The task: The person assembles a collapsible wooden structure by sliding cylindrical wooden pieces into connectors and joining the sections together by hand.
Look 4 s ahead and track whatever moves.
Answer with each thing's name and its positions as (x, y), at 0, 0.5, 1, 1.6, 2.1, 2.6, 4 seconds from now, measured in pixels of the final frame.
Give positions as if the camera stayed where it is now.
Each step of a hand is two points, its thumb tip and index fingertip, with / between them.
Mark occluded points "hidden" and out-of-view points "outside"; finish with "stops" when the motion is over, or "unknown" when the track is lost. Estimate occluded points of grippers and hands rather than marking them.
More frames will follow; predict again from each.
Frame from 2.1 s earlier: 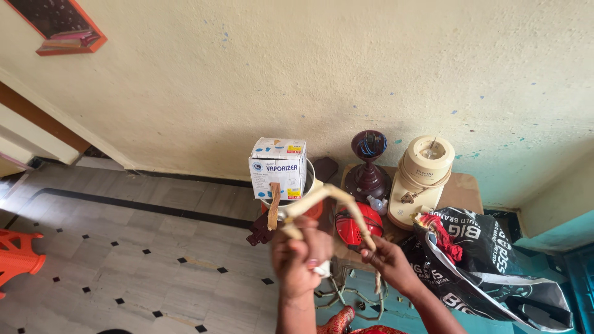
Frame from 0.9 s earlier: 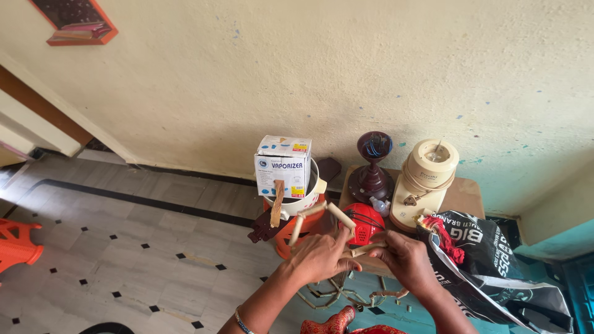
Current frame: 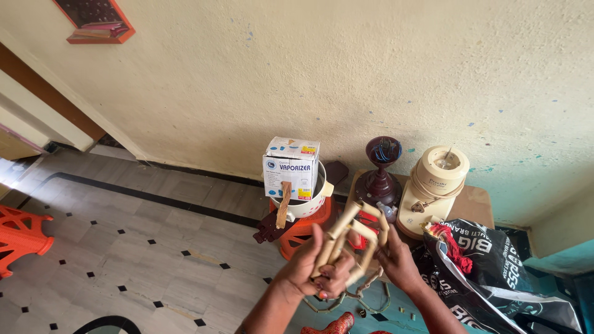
string of beige cylindrical segments: (348, 241) (323, 190) (319, 174) (327, 177) (303, 181) (329, 217) (352, 234)
left hand: (313, 224)/(358, 246) (282, 199)/(328, 174) (363, 190)/(342, 165) (299, 174)/(317, 144) (341, 178)/(324, 165) (367, 244)/(351, 213) (316, 220)/(366, 249)
right hand: (376, 248)/(380, 224) (362, 255)/(363, 249) (365, 251)/(364, 245) (369, 246)/(371, 234) (362, 254)/(362, 244) (371, 263)/(378, 247) (361, 248)/(367, 220)

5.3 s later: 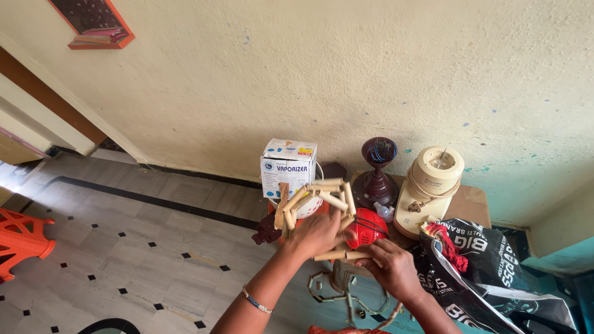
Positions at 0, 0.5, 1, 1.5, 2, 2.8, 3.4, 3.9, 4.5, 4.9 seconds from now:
string of beige cylindrical segments: (317, 204) (329, 244) (340, 261) (334, 257) (331, 237) (312, 199) (320, 223) (319, 262) (337, 276) (328, 246)
left hand: (355, 237)/(334, 204) (352, 277)/(342, 252) (332, 252)/(347, 266) (308, 249)/(334, 254) (307, 239)/(333, 235) (352, 212)/(333, 185) (351, 254)/(333, 225) (325, 262)/(337, 269) (327, 261)/(344, 268) (326, 230)/(336, 226)
right hand: (357, 263)/(363, 251) (367, 254)/(370, 238) (375, 233)/(368, 223) (372, 231)/(368, 223) (363, 242)/(351, 238) (345, 268)/(345, 260) (340, 280)/(343, 268) (347, 257)/(350, 240) (359, 224)/(365, 223) (351, 256)/(348, 251)

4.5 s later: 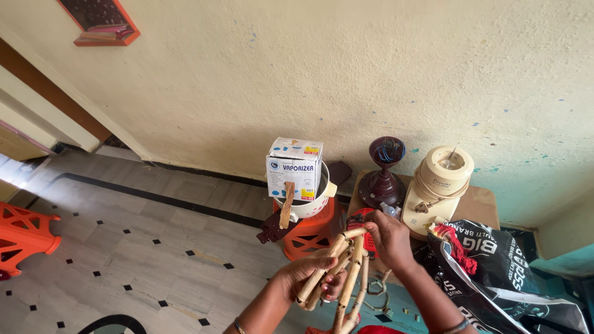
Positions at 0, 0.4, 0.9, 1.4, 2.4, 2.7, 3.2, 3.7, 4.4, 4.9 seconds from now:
string of beige cylindrical segments: (342, 274) (333, 243) (336, 249) (354, 271) (316, 214) (291, 185) (293, 193) (325, 254) (347, 255) (351, 248)
left hand: (331, 259)/(348, 266) (330, 227)/(340, 223) (338, 235)/(347, 227) (354, 281)/(374, 263) (349, 277)/(361, 230) (351, 210)/(332, 173) (315, 215)/(305, 182) (338, 252)/(336, 260) (324, 252)/(364, 256) (318, 249)/(350, 248)
right hand: (364, 222)/(370, 221) (355, 254)/(352, 249) (365, 262)/(371, 266) (362, 229)/(357, 229) (351, 248)/(345, 232) (346, 256)/(348, 246) (363, 251)/(362, 239) (377, 235)/(376, 227) (371, 255)/(360, 199) (356, 247)/(367, 204)

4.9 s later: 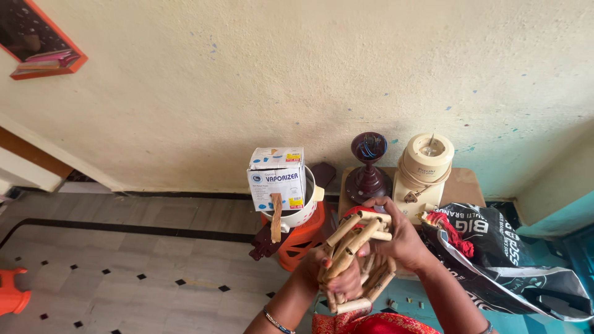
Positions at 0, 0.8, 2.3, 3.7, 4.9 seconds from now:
string of beige cylindrical segments: (359, 257) (346, 250) (392, 301) (310, 211) (359, 268)
left hand: (326, 266)/(359, 257) (346, 247)/(340, 208) (365, 294)/(405, 288) (326, 255)/(314, 208) (367, 252)/(372, 241)
right hand: (363, 254)/(366, 206) (356, 250)/(358, 204) (392, 274)/(380, 228) (376, 256)/(373, 248) (391, 251)/(389, 236)

